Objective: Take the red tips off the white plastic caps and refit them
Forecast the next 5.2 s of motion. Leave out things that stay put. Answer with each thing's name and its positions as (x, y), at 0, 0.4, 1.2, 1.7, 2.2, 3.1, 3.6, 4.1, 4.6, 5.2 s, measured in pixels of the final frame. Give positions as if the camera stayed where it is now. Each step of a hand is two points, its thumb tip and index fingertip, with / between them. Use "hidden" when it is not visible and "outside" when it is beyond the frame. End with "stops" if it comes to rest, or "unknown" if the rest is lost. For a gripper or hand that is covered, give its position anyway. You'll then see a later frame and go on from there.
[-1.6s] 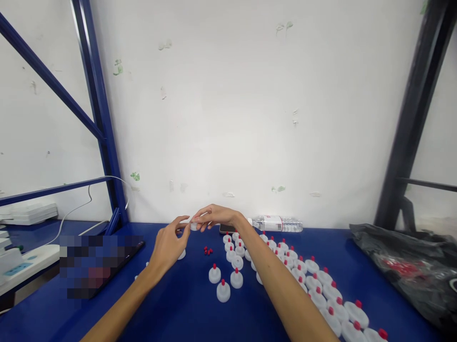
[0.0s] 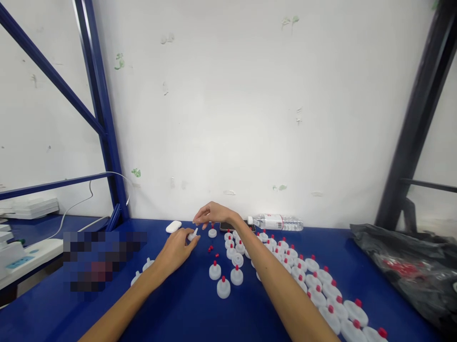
white plastic cap: (192, 236) (191, 231) (195, 231) (194, 235) (189, 224) (196, 239) stops
white plastic cap: hidden hidden hidden hidden hidden hidden (190, 250) (195, 242) (194, 237) (195, 228)
small red tip: (194, 222) (193, 221) (192, 223) (193, 223) (194, 222) (195, 232) stops
left hand: (199, 235)/(196, 236) (200, 229)/(196, 232) (200, 229)/(201, 228) (196, 228)/(200, 228) (188, 222)/(188, 219) (193, 244)/(189, 242) (196, 251)/(195, 246) (205, 245)/(202, 241) (206, 236)/(196, 247) (191, 218)/(197, 220)
right hand: (194, 223)/(195, 224) (193, 224)/(194, 223) (194, 228)/(191, 226) (194, 233)/(192, 230) (195, 229)/(192, 225) (219, 266)/(215, 255) (214, 265)/(209, 258) (202, 239)/(206, 239) (196, 232)/(196, 231) (191, 226)/(188, 224)

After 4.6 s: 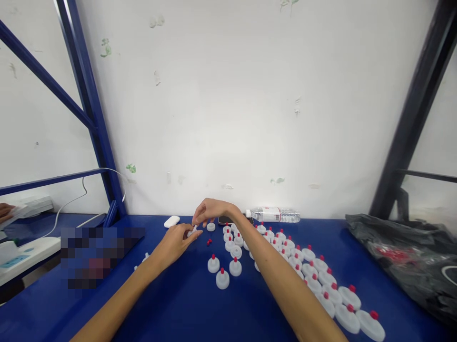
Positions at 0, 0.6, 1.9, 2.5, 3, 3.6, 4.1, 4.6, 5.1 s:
white plastic cap: (192, 232) (193, 223) (194, 230) (192, 238) (193, 243) stops
white plastic cap: hidden hidden hidden (147, 260) (147, 260) (161, 249) (170, 242) (184, 227) (184, 226)
small red tip: (195, 224) hidden hidden hidden hidden (191, 238) stops
left hand: (203, 230)/(194, 241) (188, 213)/(194, 215) (197, 220)/(197, 221) (202, 234)/(201, 238) (198, 233)/(198, 236) (167, 239)/(160, 239) (176, 239)/(174, 231) (189, 229)/(190, 224) (190, 226)/(190, 220)
right hand: (193, 226)/(194, 225) (188, 221)/(186, 218) (195, 229)/(192, 224) (206, 237)/(208, 236) (207, 242)/(210, 242) (205, 233)/(206, 232) (201, 226)/(199, 224) (191, 219)/(187, 216) (192, 218)/(188, 215)

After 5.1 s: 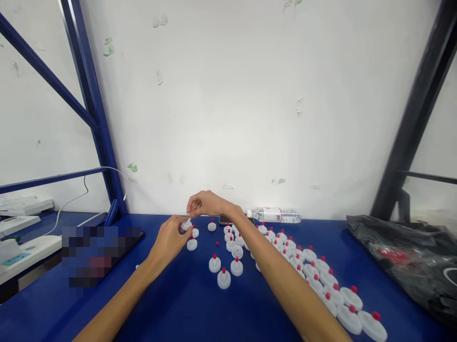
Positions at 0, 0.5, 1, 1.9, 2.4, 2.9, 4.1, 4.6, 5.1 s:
white plastic cap: (186, 225) (188, 224) (190, 222) (190, 226) (189, 224) (204, 234) (202, 239) stops
white plastic cap: hidden hidden hidden hidden hidden (143, 275) (188, 226) stops
small red tip: (189, 216) (188, 214) (189, 215) hidden hidden hidden (202, 232) stops
small red tip: (217, 243) (217, 243) (217, 243) (217, 243) (217, 243) (217, 243) (188, 217) stops
left hand: (192, 225)/(191, 220) (196, 223)/(192, 216) (199, 224)/(194, 213) (191, 217)/(193, 220) (191, 214)/(193, 223) (163, 242)/(154, 246) (196, 225)/(190, 229) (200, 222)/(197, 220) (188, 216)/(196, 218)
right hand: (193, 217)/(189, 215) (192, 218)/(188, 215) (189, 223)/(188, 220) (187, 228)/(188, 223) (188, 222)/(189, 219) (201, 234)/(204, 230) (187, 221)/(188, 218) (188, 220)/(189, 216) (188, 223)/(187, 221)

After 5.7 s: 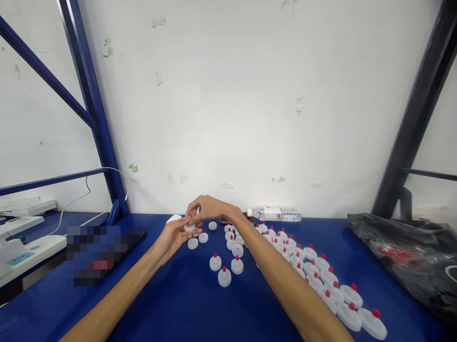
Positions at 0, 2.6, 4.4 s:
white plastic cap: (190, 227) (183, 244) (183, 244)
left hand: (191, 218)/(198, 220) (185, 222)/(190, 233) (182, 214)/(175, 204)
right hand: (190, 225)/(188, 223) (315, 209)/(319, 209) (303, 221)/(308, 220)

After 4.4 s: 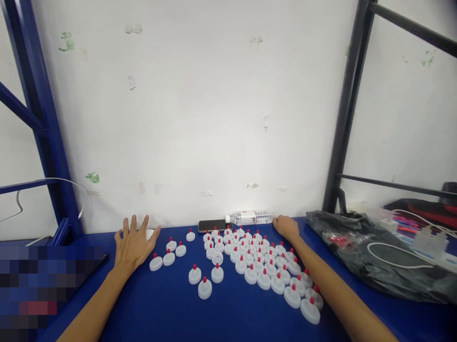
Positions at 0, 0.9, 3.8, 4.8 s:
left hand: (156, 229)/(147, 218) (162, 229)/(144, 220) (154, 234)/(153, 233) (155, 235)/(152, 232)

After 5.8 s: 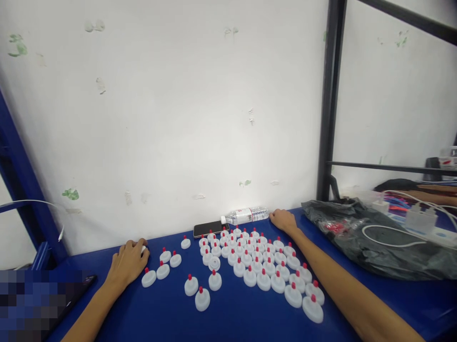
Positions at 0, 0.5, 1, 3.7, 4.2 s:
white plastic cap: (149, 278) (149, 278) (149, 278) (182, 301) (190, 310)
small red tip: (146, 270) (146, 270) (146, 270) (181, 292) hidden
left hand: (146, 248)/(145, 246) (147, 248)/(145, 245) (147, 248)/(145, 245) (196, 247)/(204, 240) (211, 263)/(217, 259)

